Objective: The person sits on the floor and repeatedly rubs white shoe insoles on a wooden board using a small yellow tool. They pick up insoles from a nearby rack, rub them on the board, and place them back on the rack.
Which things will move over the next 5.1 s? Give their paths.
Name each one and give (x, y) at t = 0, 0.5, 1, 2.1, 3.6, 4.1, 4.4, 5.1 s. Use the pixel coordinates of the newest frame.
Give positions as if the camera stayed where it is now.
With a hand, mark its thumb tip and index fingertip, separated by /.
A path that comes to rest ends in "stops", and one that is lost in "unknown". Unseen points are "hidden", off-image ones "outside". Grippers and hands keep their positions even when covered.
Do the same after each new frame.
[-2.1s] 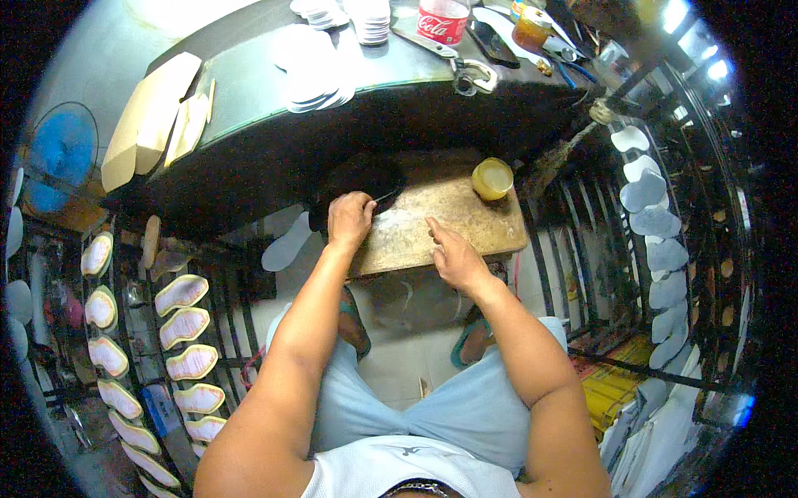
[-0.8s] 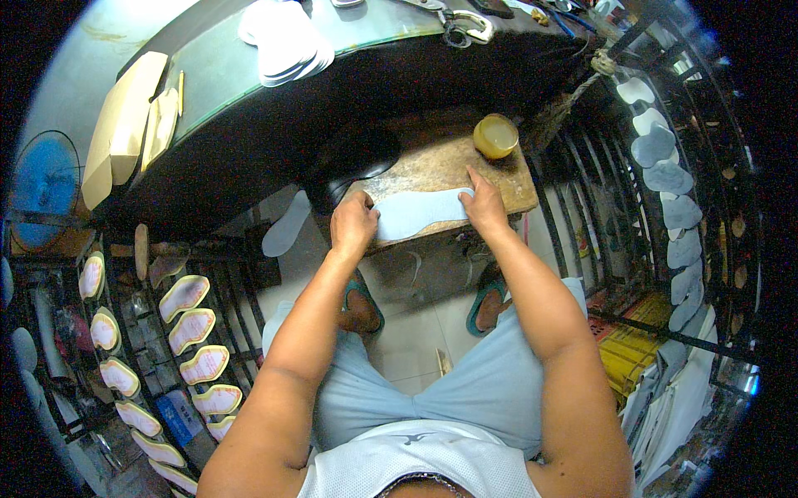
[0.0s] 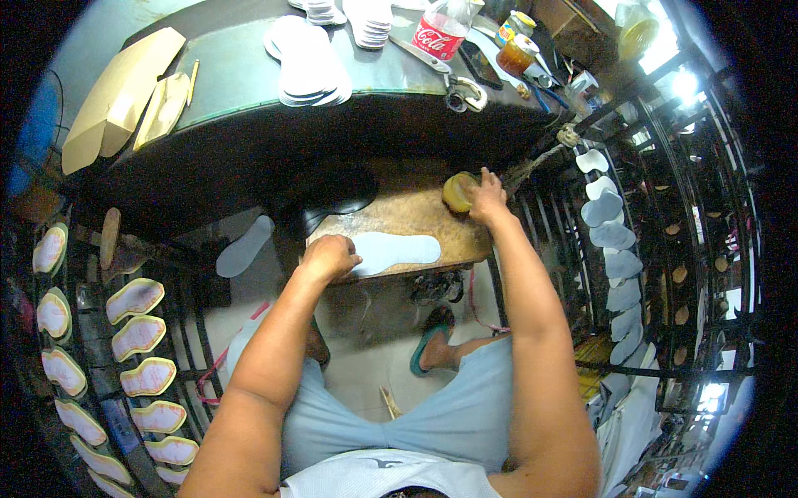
left hand: (357, 261)/(349, 256) (354, 264)/(344, 256) (354, 264)/(343, 256) (349, 261)/(343, 252) (331, 241)/(325, 232) (326, 242)/(323, 237) (331, 242)/(327, 236) (327, 204)/(315, 214)
right hand: (475, 210)/(464, 188) (476, 248)/(463, 224) (440, 264)/(436, 235) (433, 258)/(419, 229) (380, 268)/(361, 241) (437, 242)/(422, 208) (483, 207)/(474, 188) (444, 280)/(433, 247)

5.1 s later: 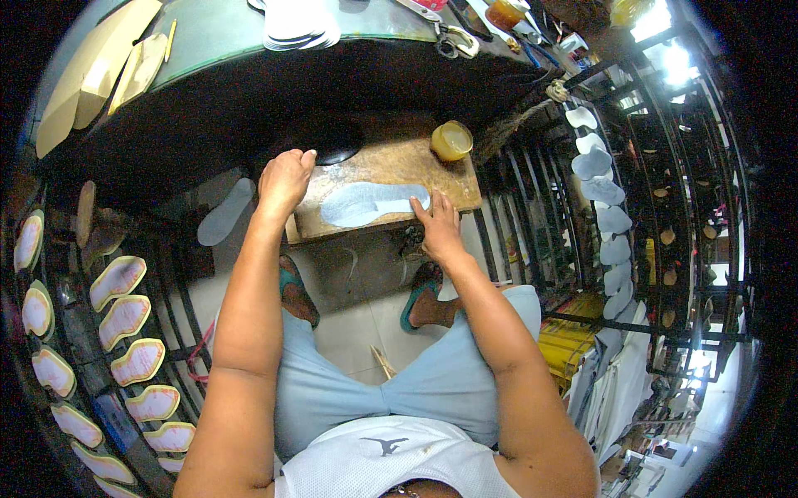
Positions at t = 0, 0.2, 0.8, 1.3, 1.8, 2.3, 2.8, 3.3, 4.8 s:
left hand: (312, 155)/(299, 168) (313, 163)/(300, 165) (318, 175)/(303, 159) (323, 179)/(309, 166) (325, 181)/(310, 167) (329, 184)/(316, 170) (328, 184)/(316, 171) (329, 186)/(318, 172) (324, 198)/(317, 200)
right hand: (434, 231)/(421, 198) (430, 229)/(429, 198) (430, 226)/(429, 198) (403, 233)/(391, 205) (405, 235)/(388, 206) (398, 235)/(374, 206) (387, 235)/(365, 206) (407, 219)/(398, 192) (459, 233)/(450, 206)

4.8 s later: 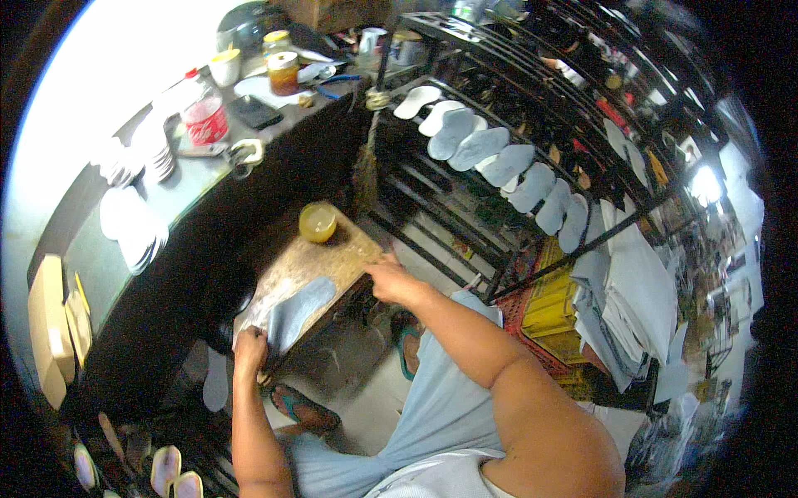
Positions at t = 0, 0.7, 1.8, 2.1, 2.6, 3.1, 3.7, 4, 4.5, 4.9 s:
pale blue insole with black backing: (297, 311) (314, 310) (427, 106) (428, 120) (420, 119) stops
pale blue insole with black backing: hidden hidden hidden hidden hidden (243, 286) (287, 328) (300, 312) stops
left hand: (263, 331)/(261, 334) (302, 329)/(293, 299) (338, 303)/(327, 280) (332, 305)/(323, 282) (212, 296)/(205, 291) (236, 297)/(235, 297) (258, 336)/(246, 327) (272, 337)/(261, 330) (268, 333)/(256, 327) (284, 339)/(278, 335)
right hand: (381, 286)/(361, 269) (319, 316)/(297, 269) (439, 87)/(458, 77) (451, 88)/(469, 83) (382, 213)/(377, 179) (317, 307)/(302, 279) (328, 321)/(312, 299) (331, 283)/(326, 257) (333, 274)/(326, 248) (357, 220)/(330, 210)

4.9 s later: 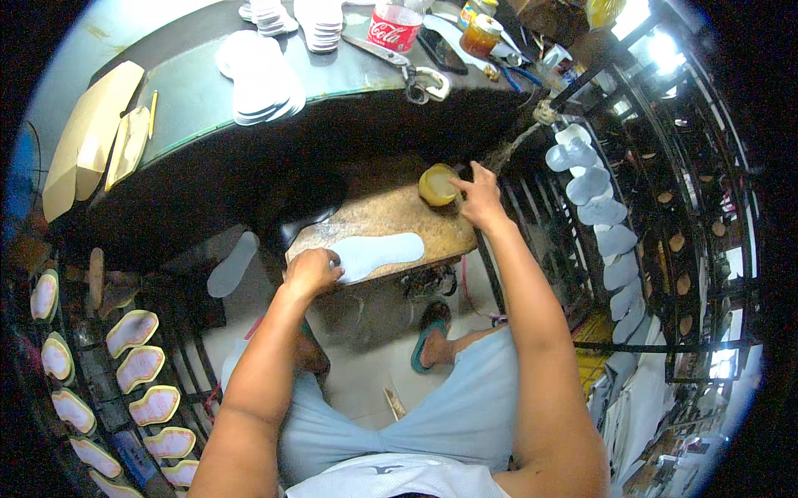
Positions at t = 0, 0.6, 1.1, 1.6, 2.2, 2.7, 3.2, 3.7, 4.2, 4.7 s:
left hand: (339, 273)/(334, 264) (340, 277)/(330, 270) (341, 277)/(330, 270) (340, 270)/(328, 258) (322, 248)/(308, 237) (323, 248)/(307, 234) (319, 251)/(309, 237) (330, 252)/(319, 236) stops
right hand: (470, 204)/(451, 180) (469, 222)/(453, 203) (424, 255)/(411, 229) (437, 254)/(423, 225) (369, 260)/(343, 237) (390, 271)/(364, 244) (391, 258)/(363, 237) (464, 197)/(448, 179) (444, 271)/(423, 246) (433, 273)/(433, 245)

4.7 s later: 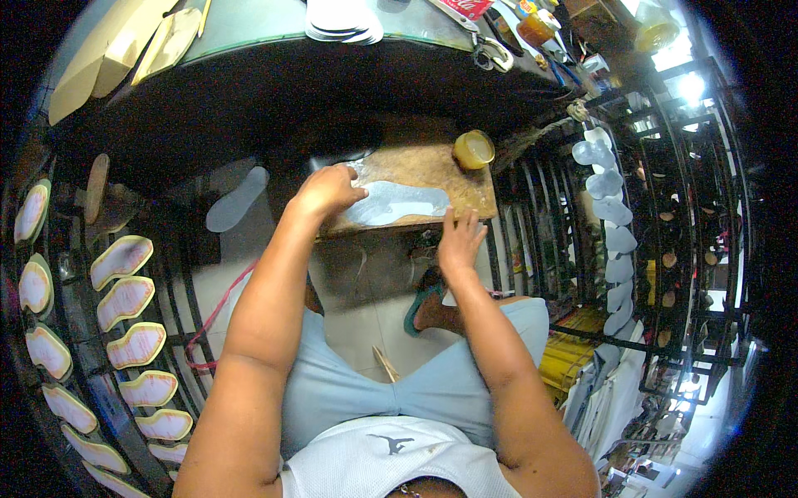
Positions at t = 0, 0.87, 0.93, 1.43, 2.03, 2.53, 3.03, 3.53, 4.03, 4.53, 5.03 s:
pale blue insole with black backing: (397, 203) (398, 202) (398, 202) (398, 202) (399, 203) (396, 203) (405, 202) (398, 202) (370, 199) (382, 196) (417, 202)
left hand: (362, 195)/(350, 179) (363, 194)/(351, 178) (364, 194)/(351, 178) (364, 194)/(352, 179) (363, 196)/(351, 180) (359, 187)/(347, 179) (354, 184)/(345, 170) (342, 190)/(340, 186) (335, 188)/(327, 187) (361, 180)/(348, 176) (408, 210)/(422, 179)
right hand: (449, 233)/(454, 206) (419, 236)/(397, 208) (419, 235)/(396, 208) (419, 234)/(407, 203) (417, 221)/(407, 192) (414, 221)/(404, 193) (416, 218)/(408, 184) (368, 229)/(353, 201) (463, 235)/(455, 213) (449, 216)/(447, 190) (442, 224)/(463, 172)

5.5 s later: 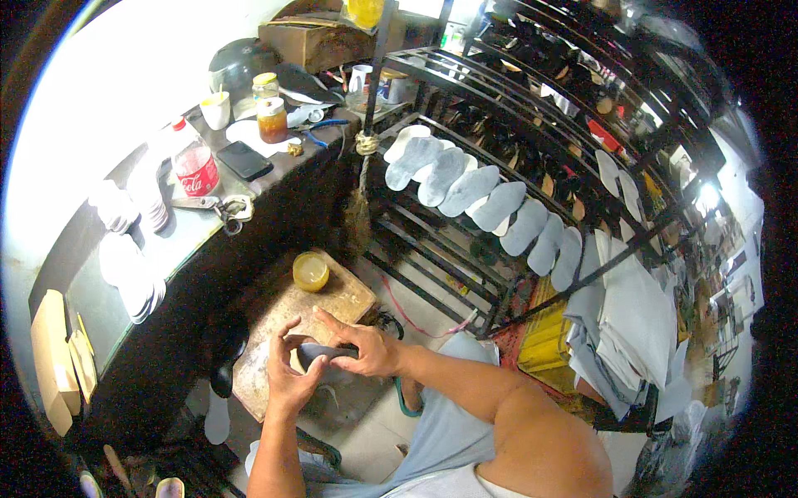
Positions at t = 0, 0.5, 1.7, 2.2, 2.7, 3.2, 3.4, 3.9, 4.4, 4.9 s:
pale blue insole with black backing: (324, 355) (397, 163) (393, 149) stops
pale blue insole with black backing: hidden hidden (231, 334) (238, 338) (258, 359) (296, 356) stops
left hand: (323, 357)/(294, 319) (301, 345)/(289, 322) (223, 335)/(219, 330) (245, 349)/(239, 344) (222, 361)/(231, 351) (270, 382)/(257, 375) (271, 378)/(257, 373) (267, 377)/(252, 373) (281, 384)/(275, 381) (280, 384)/(272, 380)
right hand: (336, 366)/(319, 322) (417, 139)/(431, 112) (356, 303)/(348, 270) (312, 352)/(295, 329) (287, 382)/(278, 336) (325, 334)/(322, 306) (328, 328)/(324, 300) (329, 317)/(322, 287) (347, 266)/(323, 258) (360, 288)/(337, 275)

